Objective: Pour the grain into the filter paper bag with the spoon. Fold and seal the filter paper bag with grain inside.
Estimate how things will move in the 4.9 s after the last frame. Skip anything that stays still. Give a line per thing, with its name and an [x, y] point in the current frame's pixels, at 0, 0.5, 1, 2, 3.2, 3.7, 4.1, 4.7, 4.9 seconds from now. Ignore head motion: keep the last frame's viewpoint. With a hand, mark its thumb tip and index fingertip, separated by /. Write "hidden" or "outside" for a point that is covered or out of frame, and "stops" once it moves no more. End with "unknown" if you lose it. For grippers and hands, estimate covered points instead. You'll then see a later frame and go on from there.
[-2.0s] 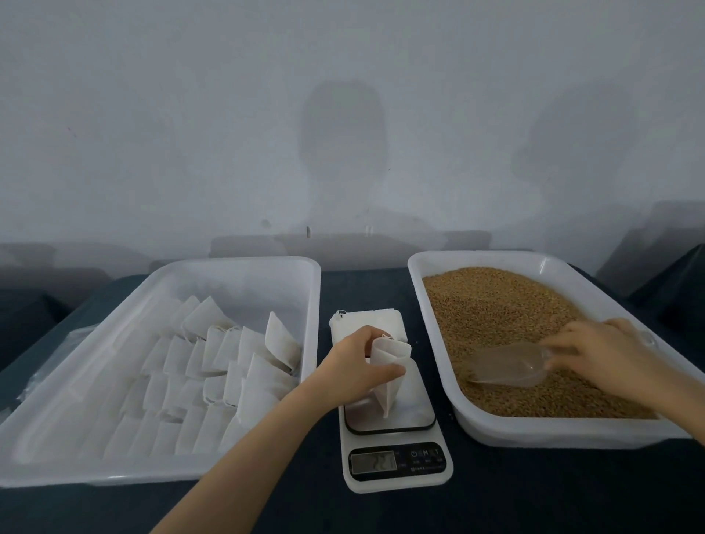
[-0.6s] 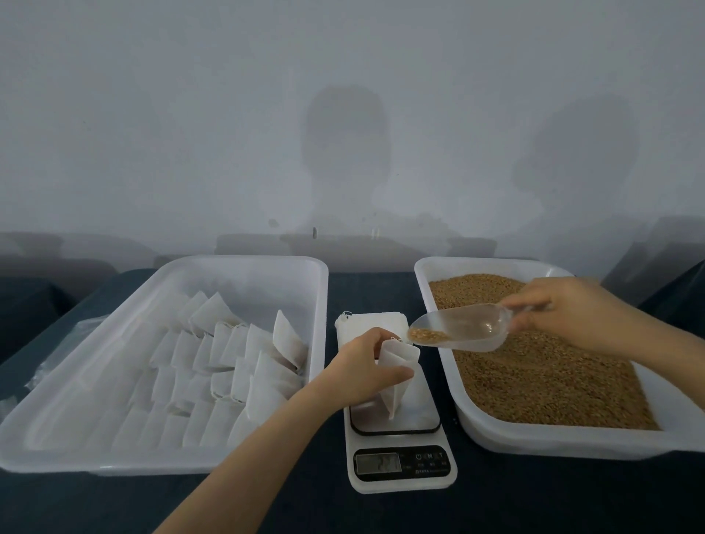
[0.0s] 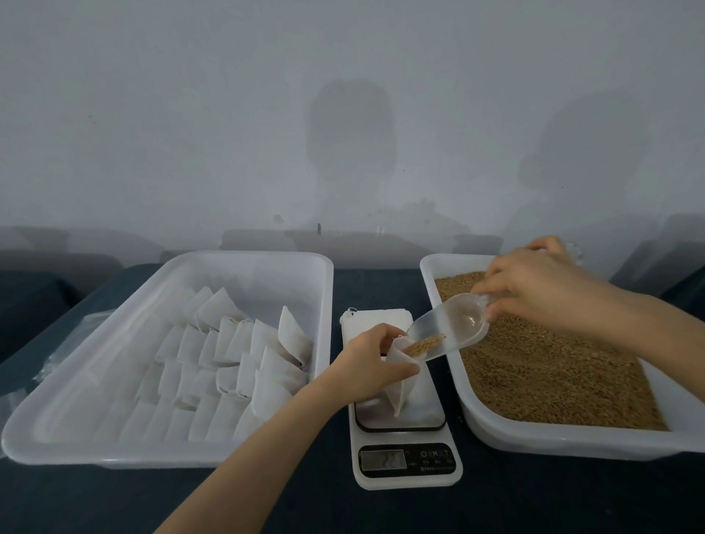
clear plastic scoop: [476, 313] [454, 307] [521, 332] [524, 370] stops
white filter paper bag: [401, 377] [402, 376] [402, 376] [401, 376] [407, 358] [407, 364] stops
left hand: [419, 362]/[407, 331] [415, 361]/[403, 333] [415, 361]/[402, 334] [413, 364]/[403, 335] [385, 342]/[379, 341] [393, 352]/[388, 339] stops
right hand: [474, 312]/[462, 301] [486, 283]/[454, 285] [519, 332]/[522, 335] [397, 367]/[386, 347] [428, 336]/[423, 320] [420, 348]/[411, 328] stops

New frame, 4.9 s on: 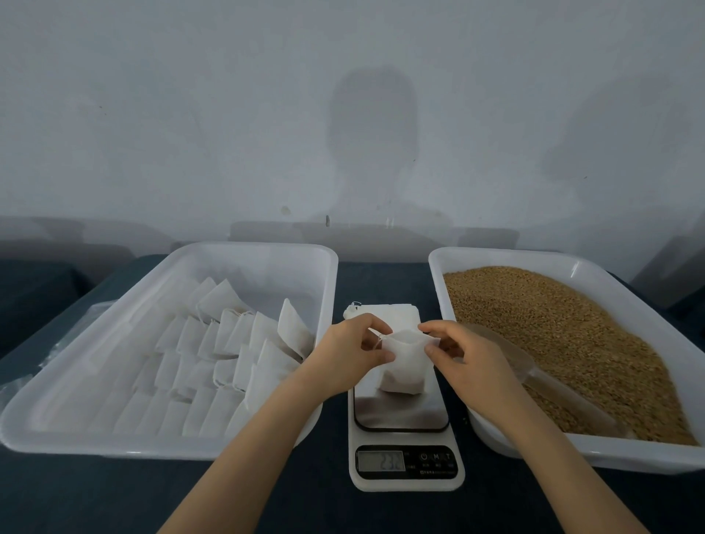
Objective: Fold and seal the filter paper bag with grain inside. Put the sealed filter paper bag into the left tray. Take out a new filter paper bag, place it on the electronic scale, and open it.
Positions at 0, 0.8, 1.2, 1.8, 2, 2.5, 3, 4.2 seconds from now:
white filter paper bag: [405, 363] [404, 363] [401, 367] [256, 251] [250, 284] [241, 296] stops
white filter paper bag: hidden hidden hidden hidden hidden [387, 318] [390, 317] [397, 296]
left hand: [394, 350]/[392, 332] [396, 352]/[392, 331] [417, 376]/[411, 351] [246, 255]/[248, 266] [238, 291]/[235, 300] [251, 259]/[240, 250] [386, 341]/[379, 335] [373, 299]/[389, 291]
right hand: [425, 346]/[417, 323] [423, 349]/[415, 330] [419, 352]/[414, 349] [453, 324]/[439, 315] [454, 325]/[439, 315] [469, 317]/[454, 307] [480, 317]/[465, 307] [429, 321]/[414, 325]

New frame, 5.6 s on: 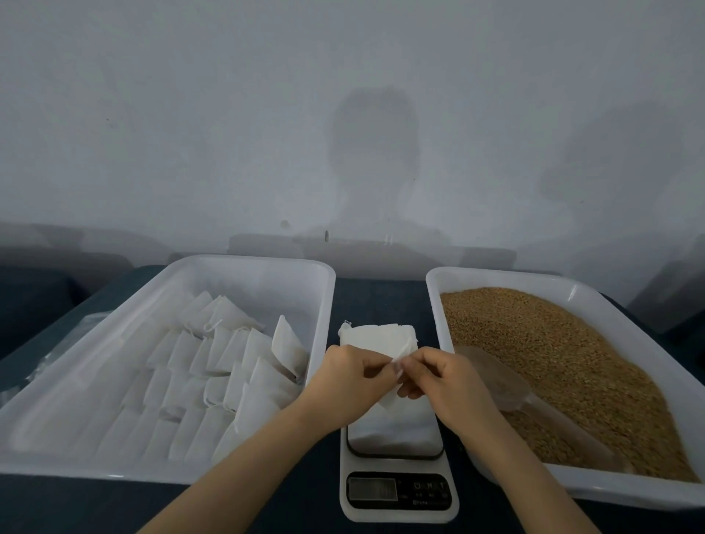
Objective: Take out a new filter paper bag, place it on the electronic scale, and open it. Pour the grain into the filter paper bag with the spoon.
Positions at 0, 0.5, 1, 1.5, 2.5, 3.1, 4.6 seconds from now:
clear plastic scoop: [527, 401] [527, 401] [527, 401] [527, 401] [536, 381] [543, 339] [620, 373]
white filter paper bag: [390, 380] [389, 360] [392, 363] [405, 380] [388, 384] [381, 385] [387, 389]
left hand: [394, 359]/[383, 392] [391, 355]/[385, 363] [380, 337]/[373, 319] [425, 429]/[425, 334] [420, 402]/[403, 337] [419, 402]/[403, 346] [419, 407]/[402, 346]
right hand: [402, 358]/[396, 374] [417, 361]/[398, 363] [416, 362]/[404, 366] [405, 378]/[399, 384] [547, 397]/[555, 395] [546, 336]/[558, 339] [656, 399]/[646, 374]

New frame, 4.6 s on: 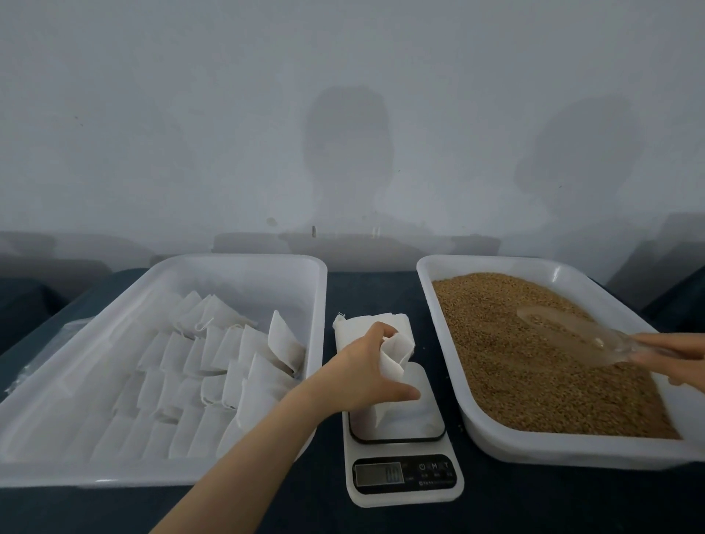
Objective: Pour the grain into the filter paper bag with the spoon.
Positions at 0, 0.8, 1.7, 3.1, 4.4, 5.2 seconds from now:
clear plastic scoop: [608, 345] [480, 353] [483, 346] [452, 310] [583, 354] [549, 366]
white filter paper bag: [390, 372] [393, 382] [388, 389] [396, 382] stops
left hand: [420, 390]/[400, 332] [419, 399]/[403, 345] [410, 394]/[410, 354] [431, 376]/[417, 346] [421, 371]/[412, 349] [422, 372]/[415, 347]
right hand: [642, 367]/[631, 344] [509, 361]/[481, 335] [495, 352]/[473, 339] [451, 310]/[470, 307] [593, 356]/[586, 344] [557, 373]/[545, 350]

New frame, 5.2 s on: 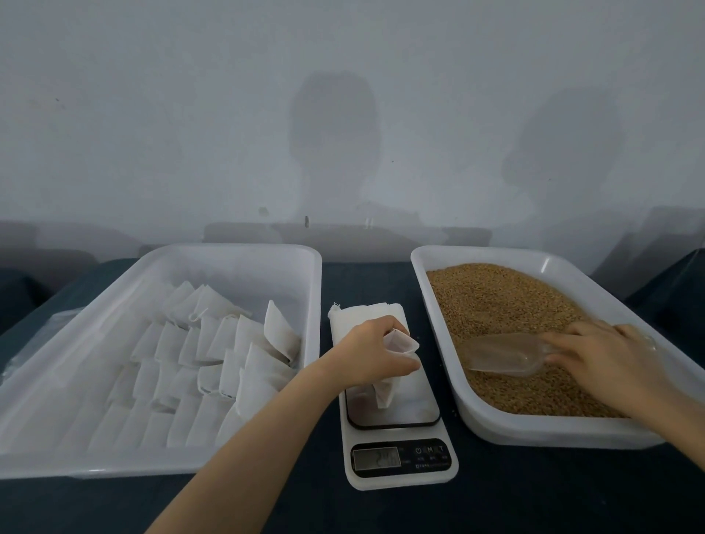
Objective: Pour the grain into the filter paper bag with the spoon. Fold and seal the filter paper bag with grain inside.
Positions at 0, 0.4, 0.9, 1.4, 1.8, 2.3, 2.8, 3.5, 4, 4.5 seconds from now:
clear plastic scoop: [540, 352] [545, 352] [506, 316] [478, 309] [465, 301] [443, 299] [521, 330] [520, 346] stops
left hand: [418, 359]/[411, 335] [419, 360]/[410, 335] [416, 363]/[411, 337] [418, 361]/[411, 336] [421, 358]/[410, 335] [417, 357]/[408, 331] [416, 353]/[408, 334] [415, 361]/[406, 339] [398, 348]/[392, 336] [373, 337]/[372, 335]
right hand: [547, 359]/[536, 338] [558, 360]/[547, 341] [520, 318]/[500, 300] [484, 303]/[468, 286] [467, 290]/[447, 275] [483, 277]/[445, 276] [524, 337]/[525, 349] [391, 352]/[379, 344] [412, 335]/[404, 329] [408, 334]/[401, 323]

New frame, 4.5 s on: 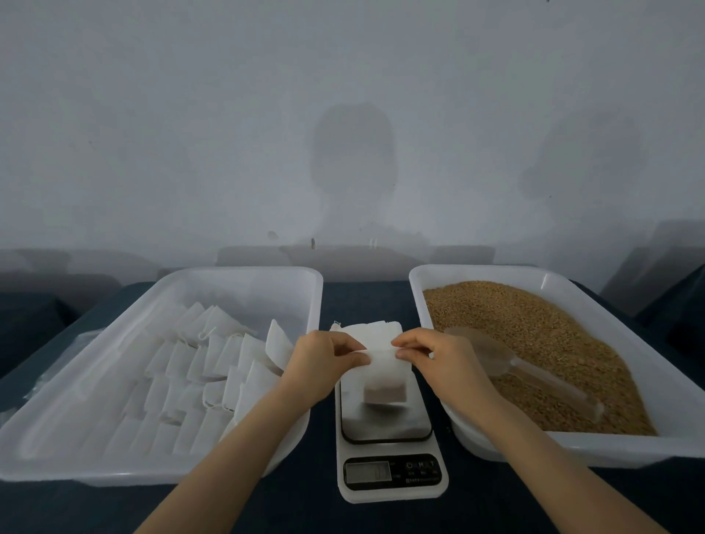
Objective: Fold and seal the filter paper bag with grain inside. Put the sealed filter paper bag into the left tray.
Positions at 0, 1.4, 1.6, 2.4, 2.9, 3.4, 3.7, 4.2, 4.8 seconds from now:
white filter paper bag: [384, 375] [381, 378] [381, 378] [381, 378] [374, 356] [245, 319] stops
white filter paper bag: hidden hidden hidden hidden hidden [372, 327] [372, 327] [372, 327] [382, 300]
left hand: [366, 354]/[365, 353] [368, 358]/[366, 356] [368, 358]/[366, 355] [378, 369]/[370, 354] [364, 340]/[348, 347] [236, 326]/[232, 333] [229, 332]/[227, 333] [381, 340]/[366, 335] [369, 312]/[366, 318]
right hand: [397, 351]/[391, 341] [405, 356]/[396, 349] [404, 356]/[397, 349] [401, 359]/[396, 354] [422, 335]/[412, 332] [424, 330]/[415, 328] [425, 332]/[413, 329] [440, 326]/[429, 322] [441, 328]/[429, 326]

